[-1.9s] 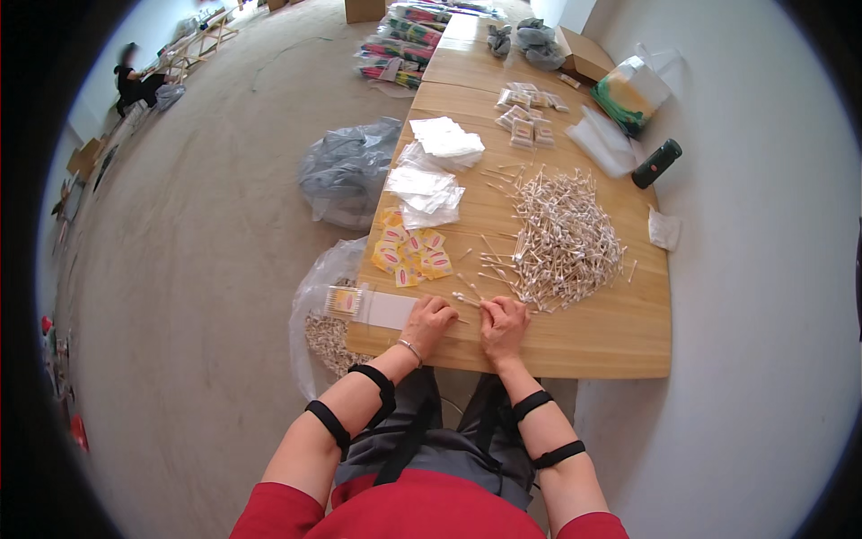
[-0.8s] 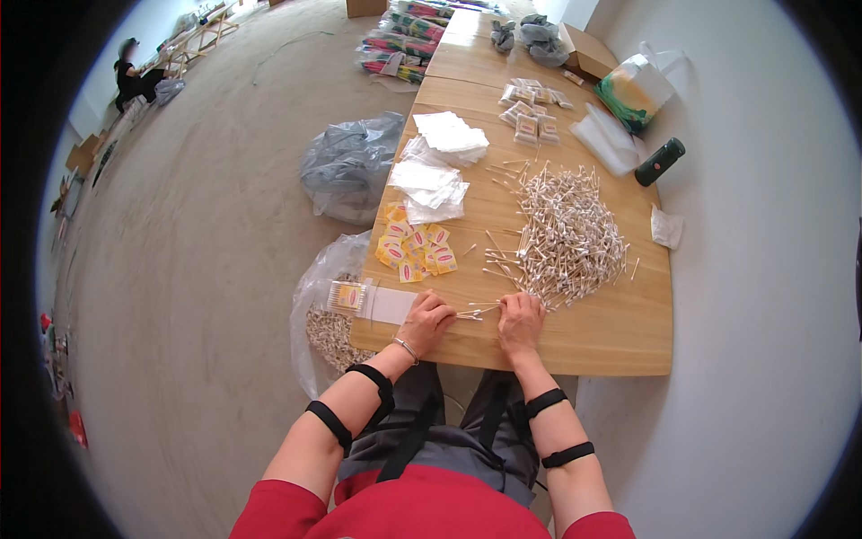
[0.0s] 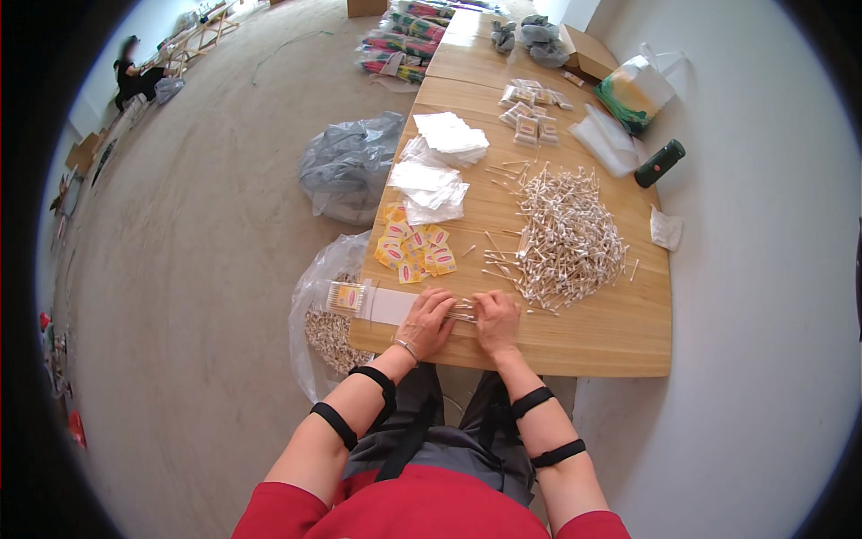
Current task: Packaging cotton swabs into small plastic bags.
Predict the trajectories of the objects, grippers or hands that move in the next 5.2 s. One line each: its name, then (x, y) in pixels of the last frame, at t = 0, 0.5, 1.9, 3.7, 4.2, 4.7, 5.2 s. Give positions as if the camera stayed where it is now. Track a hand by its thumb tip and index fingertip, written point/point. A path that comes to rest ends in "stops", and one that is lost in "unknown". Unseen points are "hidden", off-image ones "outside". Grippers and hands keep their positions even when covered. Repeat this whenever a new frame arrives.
bunch of cotton swabs: (463, 310) (456, 311) (464, 312) (465, 312) (444, 312) (457, 313) (448, 312)
left hand: (452, 319)/(454, 300) (451, 318)/(449, 285) (455, 326)/(453, 291) (475, 342)/(465, 294) (420, 303)/(416, 278) (432, 293)/(432, 275) (409, 290)/(415, 273)
right hand: (476, 304)/(476, 301) (472, 298)/(469, 292) (483, 303)/(484, 294) (492, 301)/(497, 284) (438, 336)/(459, 295) (470, 308)/(485, 281) (465, 318)/(468, 308)

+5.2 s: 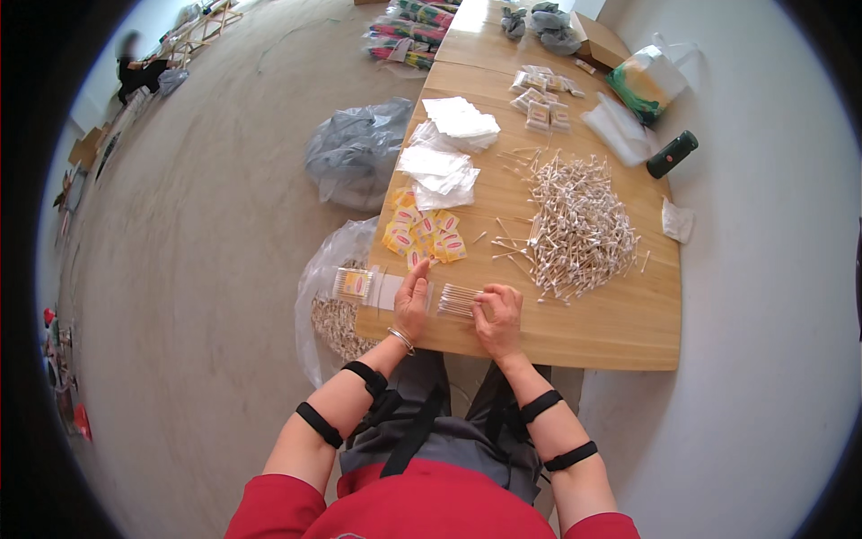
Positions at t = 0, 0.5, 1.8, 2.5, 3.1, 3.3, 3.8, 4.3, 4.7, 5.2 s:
left hand: (418, 277)/(424, 260) (427, 288)/(427, 270) (421, 308)/(419, 299) (453, 287)/(451, 290) (434, 297)/(431, 296) (376, 310)/(372, 318) (333, 325)/(322, 320) (440, 313)/(439, 288) (440, 299)/(433, 281) (443, 292)/(445, 290)
right hand: (475, 307)/(478, 296) (465, 323)/(468, 318) (479, 305)/(480, 300) (467, 301)/(470, 300) (445, 313)/(439, 320) (468, 315)/(471, 299) (470, 318)/(467, 302) (466, 312)/(467, 304) (462, 300)/(465, 296) (452, 308)/(456, 307)

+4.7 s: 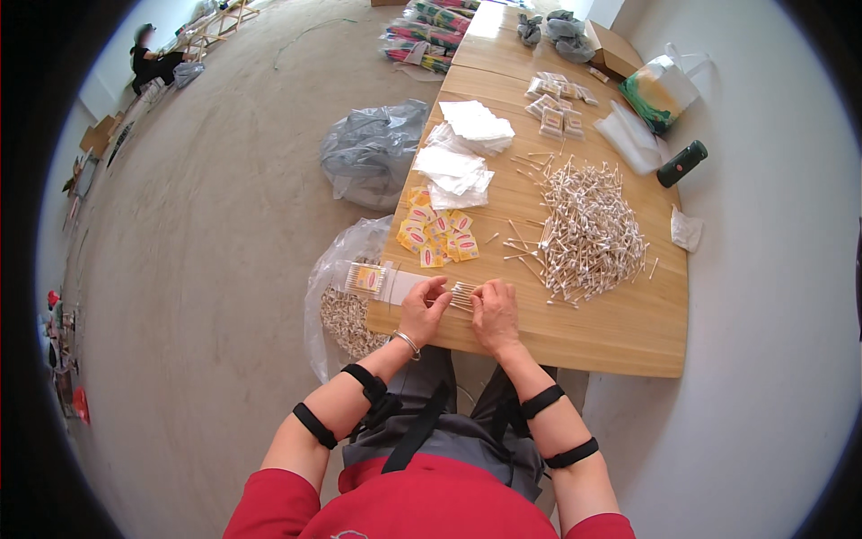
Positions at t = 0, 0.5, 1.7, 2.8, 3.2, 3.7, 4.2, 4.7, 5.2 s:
left hand: (452, 296)/(446, 279) (457, 289)/(458, 288) (453, 326)/(453, 324) (449, 322)/(443, 303) (455, 294)/(454, 284) (456, 296)/(458, 295) (397, 298)/(399, 305) (400, 315)/(392, 287) (457, 315)/(457, 275)
right hand: (474, 298)/(477, 295) (465, 306)/(469, 305) (461, 340)/(461, 344) (475, 311)/(479, 309) (474, 303)/(477, 300) (460, 310)/(459, 315) (483, 302)/(479, 306) (472, 318)/(480, 302) (509, 304)/(517, 282)

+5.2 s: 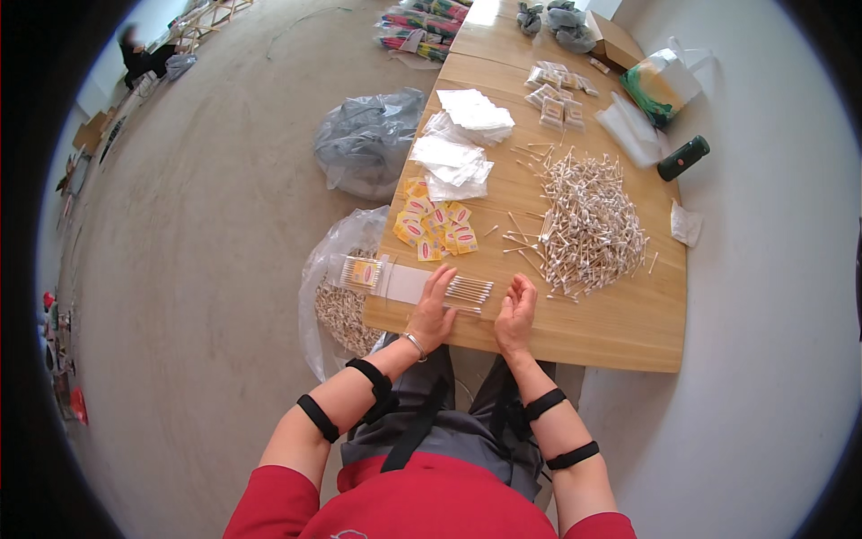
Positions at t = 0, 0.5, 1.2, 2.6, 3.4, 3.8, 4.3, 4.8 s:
left hand: (452, 310)/(453, 269) (455, 301)/(459, 265) (457, 293)/(457, 268) (370, 296)/(368, 281) (447, 272)/(453, 255) stops
right hand: (505, 298)/(513, 275) (489, 286)/(496, 265) (490, 242)/(494, 238) (471, 270)/(471, 268) (487, 280)/(490, 261) (448, 322)/(473, 279) stops

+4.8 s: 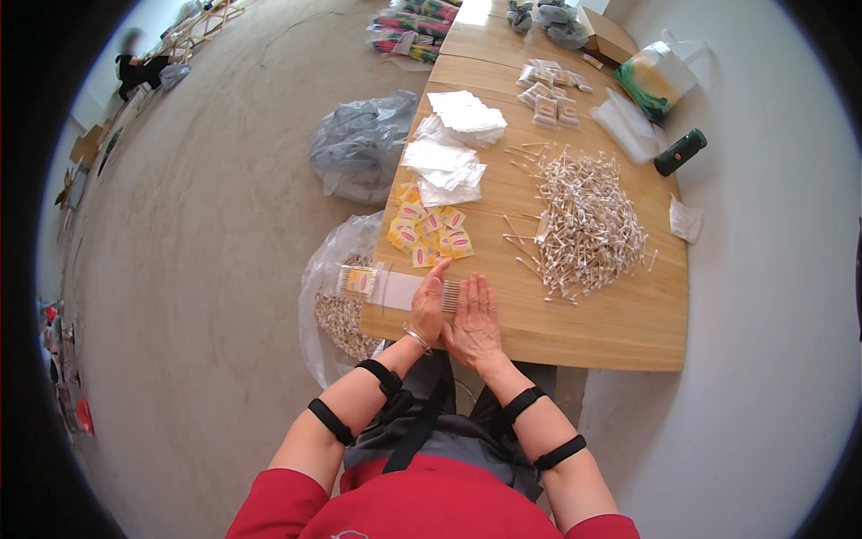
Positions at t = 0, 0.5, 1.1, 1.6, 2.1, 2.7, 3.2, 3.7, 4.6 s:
left hand: (435, 278)/(445, 261) (433, 278)/(444, 262) (449, 347)/(448, 310) (457, 350)/(450, 307) (461, 349)/(451, 301) (465, 339)/(452, 294) (467, 333)/(453, 291) (455, 323)/(452, 282) (508, 253)/(511, 248)
right hand: (442, 322)/(468, 280) (443, 327)/(474, 283) (437, 330)/(470, 279) (440, 332)/(469, 280) (441, 328)/(470, 279) (447, 329)/(470, 281) (447, 329)/(470, 280) (443, 324)/(469, 278) (429, 335)/(462, 288)

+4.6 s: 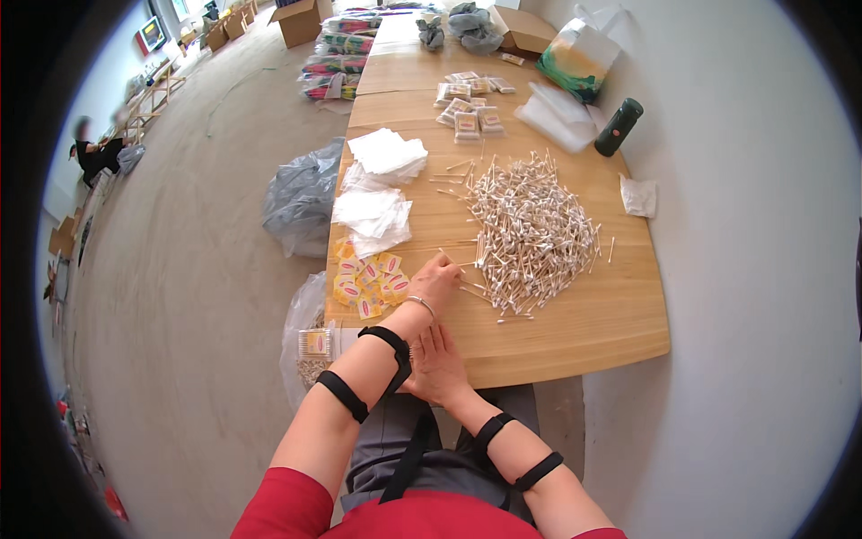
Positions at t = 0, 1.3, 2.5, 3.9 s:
bunch of cotton swabs: hidden (405, 341) (367, 342) (341, 342)
left hand: (457, 281)/(459, 275) (382, 327)/(388, 308) (337, 329)/(353, 312) (314, 332)/(320, 316)
right hand: (395, 379)/(417, 327) (398, 370)/(419, 320) (365, 371)/(377, 327) (334, 367)/(351, 325)

